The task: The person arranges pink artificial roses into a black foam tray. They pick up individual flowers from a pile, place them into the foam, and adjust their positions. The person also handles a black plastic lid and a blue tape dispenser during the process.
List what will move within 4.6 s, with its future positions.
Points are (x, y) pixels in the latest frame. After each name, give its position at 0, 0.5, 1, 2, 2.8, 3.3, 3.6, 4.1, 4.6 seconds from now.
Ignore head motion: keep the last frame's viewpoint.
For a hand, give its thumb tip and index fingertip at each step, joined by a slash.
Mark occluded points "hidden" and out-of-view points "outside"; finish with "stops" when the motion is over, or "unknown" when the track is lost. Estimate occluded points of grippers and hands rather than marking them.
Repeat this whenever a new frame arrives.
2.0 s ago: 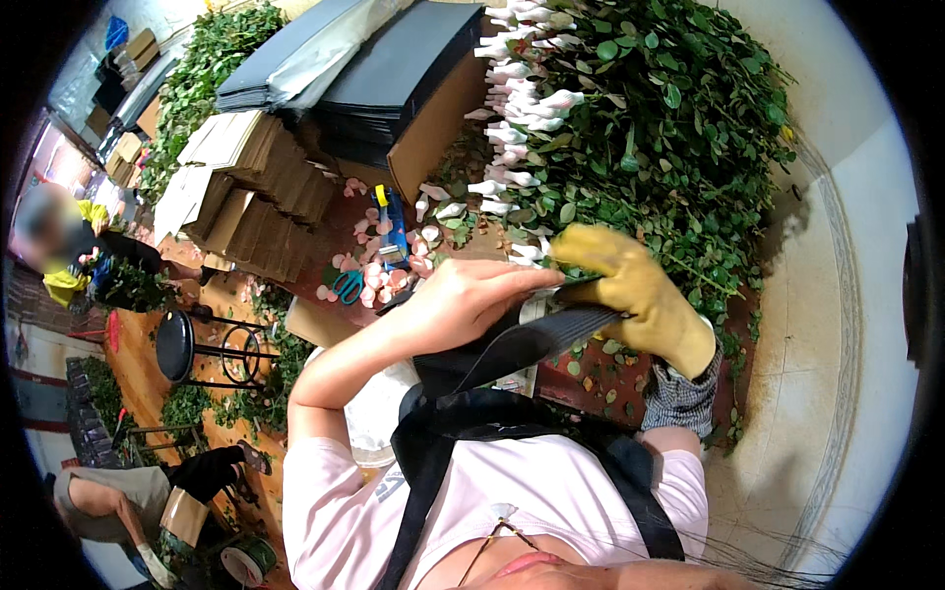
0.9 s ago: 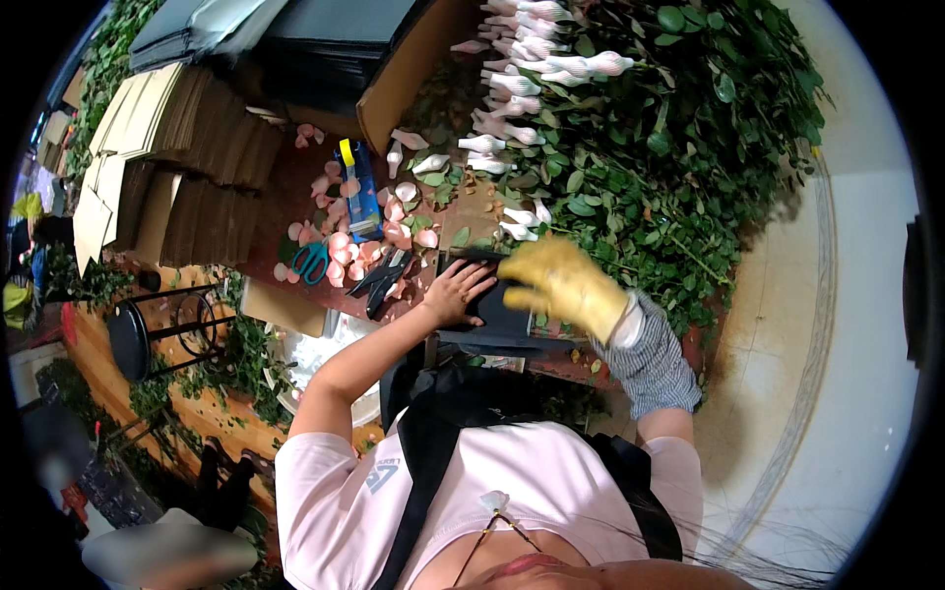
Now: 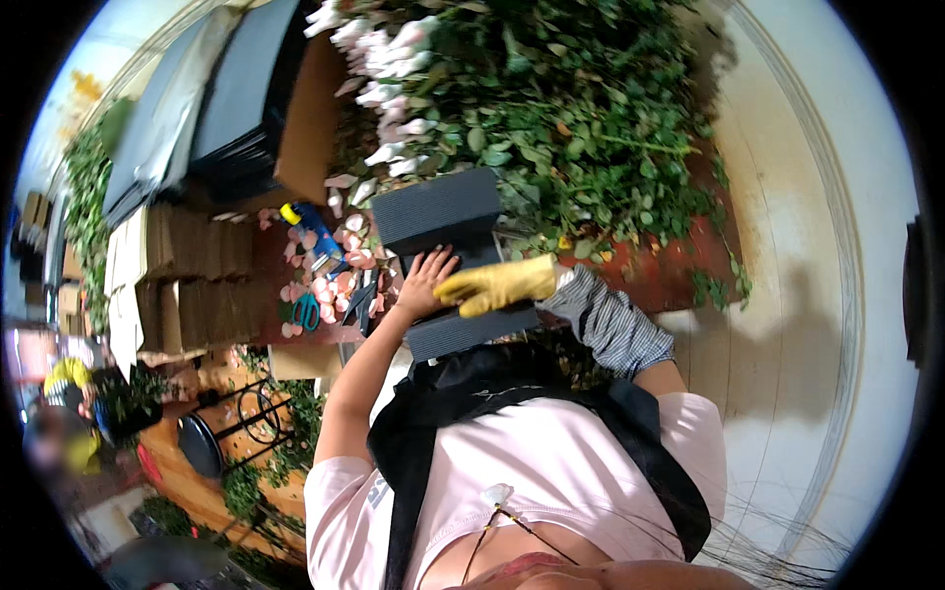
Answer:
black corrugated sheet: (455, 265) (461, 273) (472, 274) (469, 280) (467, 260) stops
brown cardboard piece: hidden (170, 312) (176, 309) (439, 286) (431, 273) (426, 284) (430, 278) (428, 284) (437, 276)
pink rose with leafy stem: hidden hidden hidden hidden hidden hidden hidden (528, 115) (549, 74)
left hand: (455, 298)/(455, 259) (235, 302)/(227, 298) (194, 323)/(178, 306) (432, 291)/(421, 293) (456, 305)/(450, 284) (454, 317)/(438, 297) (453, 316)/(439, 298) (446, 314)/(438, 301) (459, 297)/(452, 285)
right hand: (466, 319)/(442, 292) (489, 296)/(461, 252) (497, 295)/(469, 250) (481, 292)/(458, 260) (481, 326)/(468, 308) (517, 245)/(492, 221) (528, 121)/(534, 106) (528, 131)/(531, 119) (586, 91)/(572, 61)

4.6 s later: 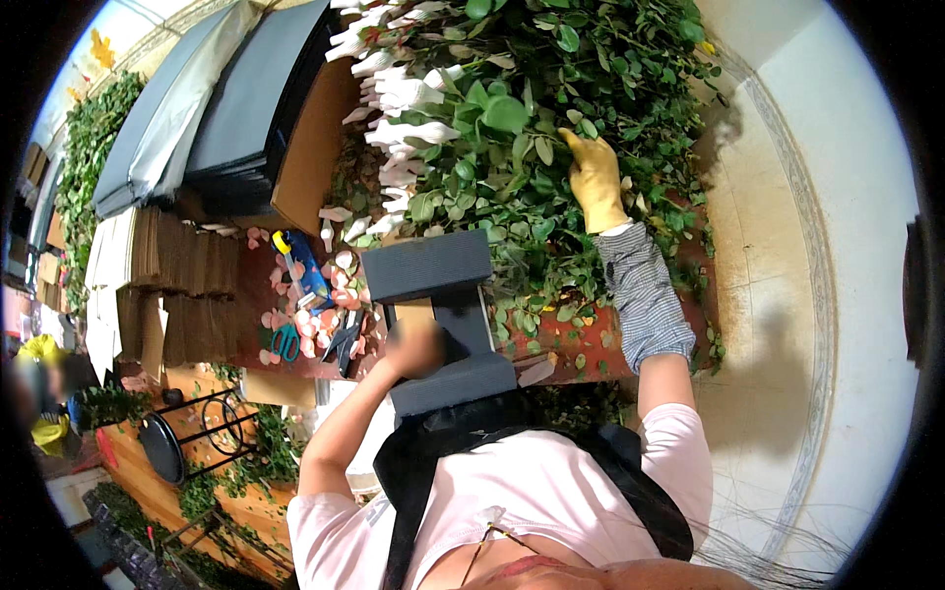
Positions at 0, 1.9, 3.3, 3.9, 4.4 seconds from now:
pink rose with leafy stem: (549, 136) (512, 337) (530, 288) (535, 311) (518, 323)
pink rose with leafy stem: hidden (538, 239) (601, 152) (553, 253) (515, 301)
left hand: (435, 344)/(429, 332) (432, 361)/(429, 350) (457, 341)/(450, 335) (456, 347)/(448, 336) (445, 349)/(441, 323)
right hand: (583, 156)/(574, 125) (539, 256)/(541, 228) (602, 157)/(599, 153) (594, 258)/(571, 245) (535, 321)/(531, 317)

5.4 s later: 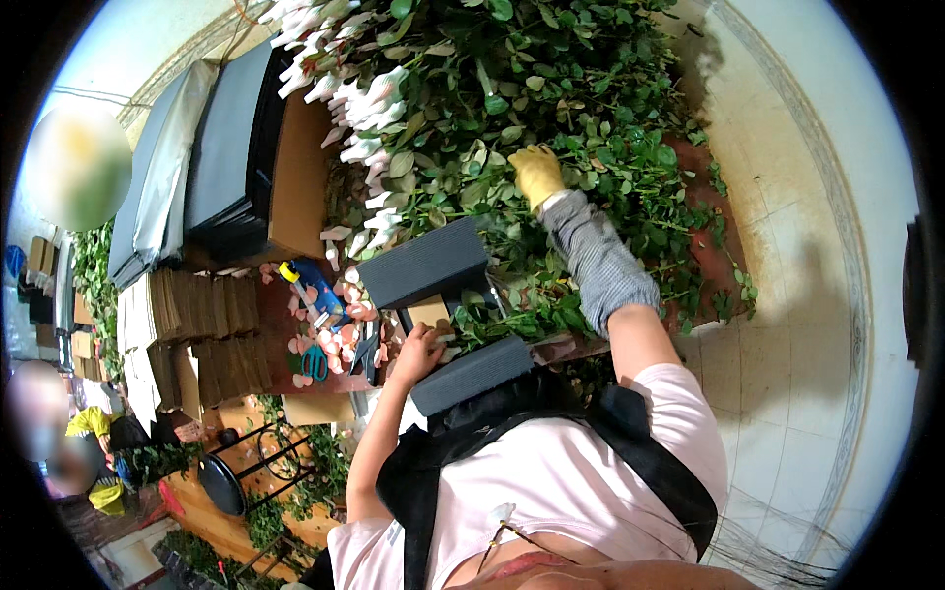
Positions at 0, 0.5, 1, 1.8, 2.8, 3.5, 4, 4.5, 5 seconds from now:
pink rose with leafy stem: (514, 153) (611, 138) (515, 193) (529, 291) hidden hidden hidden hidden hidden
pink rose with leafy stem: hidden hidden hidden hidden (511, 128) (533, 294) (515, 296) (536, 294) hidden
pink rose with leafy stem: hidden hidden hidden hidden hidden hidden hidden (546, 168) (554, 260)
left hand: (443, 349)/(442, 331) (449, 347)/(445, 331) (443, 347)/(440, 332) (446, 351)/(440, 336) (450, 345)/(434, 323) (444, 345)/(431, 320) (439, 349)/(423, 324) (445, 343)/(428, 313) (451, 344)/(434, 318)
right hand: (521, 164)/(515, 154) (638, 158)/(629, 137) (541, 188)/(527, 185) (554, 304)/(546, 301) (580, 137)/(555, 124) (554, 293)/(546, 286) (531, 185)/(528, 166) (566, 173)/(557, 159) (597, 233)/(582, 223)

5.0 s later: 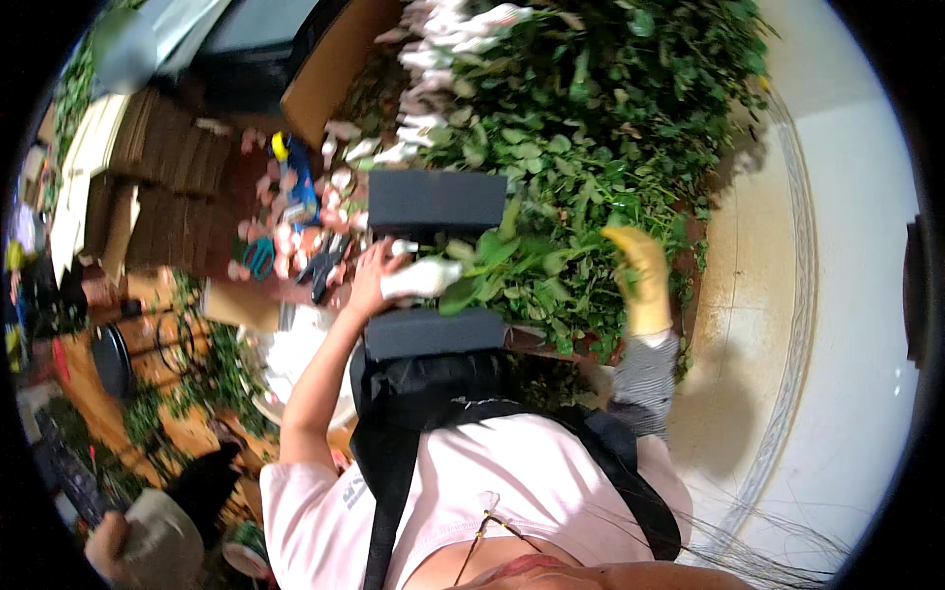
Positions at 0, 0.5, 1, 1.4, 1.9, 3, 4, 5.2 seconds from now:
pink rose with leafy stem: (561, 254) (514, 257) (518, 249) (512, 252) (501, 248) (506, 262) (497, 252) (501, 253)
bunch of white net bud sleeves: hidden hidden hidden hidden (397, 270) (405, 266) (399, 250) (279, 348)
left hand: (408, 288)/(403, 255) (417, 287)/(407, 261) (422, 287)/(416, 257) (412, 290)/(406, 263) (387, 278)/(381, 257) (394, 276)/(390, 278) (397, 250)/(389, 252) (285, 348)/(263, 343)
right hand: (611, 249)/(604, 234) (554, 269)/(550, 258) (538, 264)/(544, 269) (545, 269)/(546, 256) (547, 277)/(544, 248) (440, 292)/(447, 289) (429, 254)/(437, 248) (433, 258)/(438, 243)

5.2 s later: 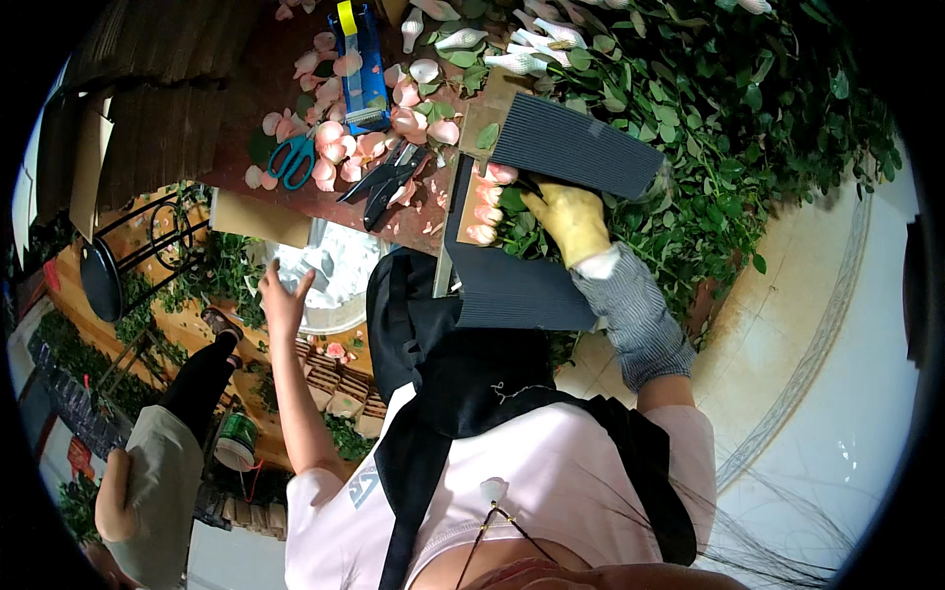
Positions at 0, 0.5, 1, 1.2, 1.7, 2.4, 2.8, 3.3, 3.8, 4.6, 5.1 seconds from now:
pink rose with leafy stem: (605, 215) (586, 216) (576, 216) (578, 216) (570, 218) (584, 212) (582, 212) hidden hidden hidden hidden
black corrugated sheet: hidden hidden hidden hidden hidden hidden hidden hidden hidden (664, 98) (536, 108)
left hand: (314, 269)/(284, 259) (444, 219)/(450, 216) (468, 240)/(471, 214) (466, 246)/(469, 223) (469, 249)/(470, 227) (486, 196)/(475, 171) (472, 193)/(468, 173) (488, 211)/(480, 208) (500, 206)/(486, 208) (456, 201)/(468, 212) (444, 207)/(424, 221)
right hand: (525, 196)/(532, 178) (498, 231)/(510, 225) (486, 247)/(499, 228) (495, 210)/(507, 205) (510, 204)/(510, 186) (523, 206)/(524, 188) (505, 200)/(500, 176) (511, 212)/(503, 182) outside (656, 214)/(652, 214) (530, 240)/(527, 193)

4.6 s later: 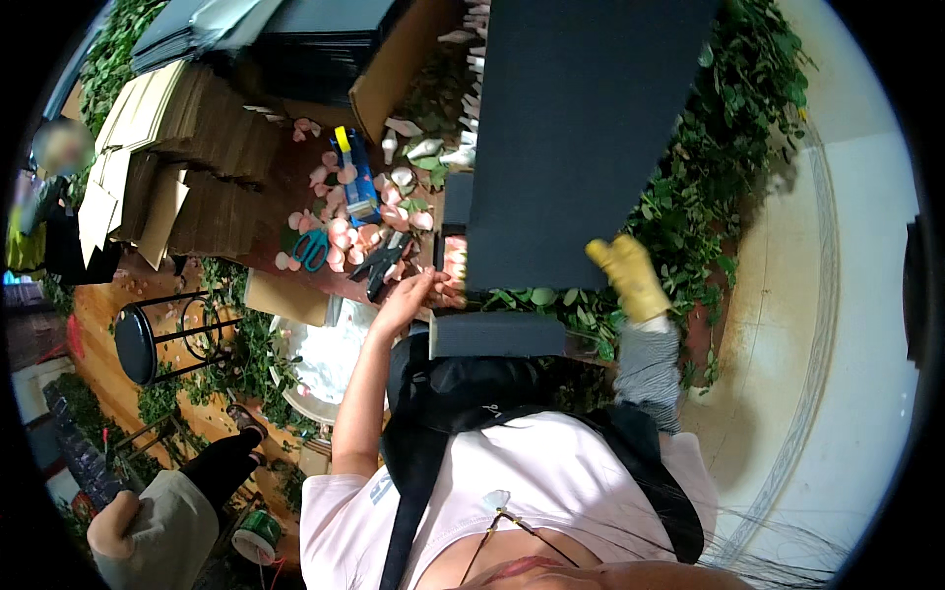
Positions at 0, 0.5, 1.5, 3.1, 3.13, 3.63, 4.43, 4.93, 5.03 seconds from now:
black corrugated sheet: (569, 147) (498, 193) (489, 206) stops
brown cardboard piece: (162, 214) (162, 214) (162, 214) (164, 197) (165, 196) (161, 214) (459, 278) (458, 255) (442, 260)
left hand: (434, 271)/(447, 282) (431, 284)/(418, 299) (487, 233)/(480, 203) (170, 220)/(167, 218) (171, 219)/(168, 218) (181, 242)/(179, 240) (446, 259)/(434, 256) (448, 283)/(445, 270) (442, 287)/(439, 273)
right hand: (588, 240)/(588, 242) (493, 289)/(485, 253) (471, 292)/(451, 246) (481, 293)/(463, 244) (481, 293)/(463, 244) (480, 294)/(462, 247) (480, 289)/(467, 251) (486, 273)/(477, 252) (533, 269)/(534, 251)

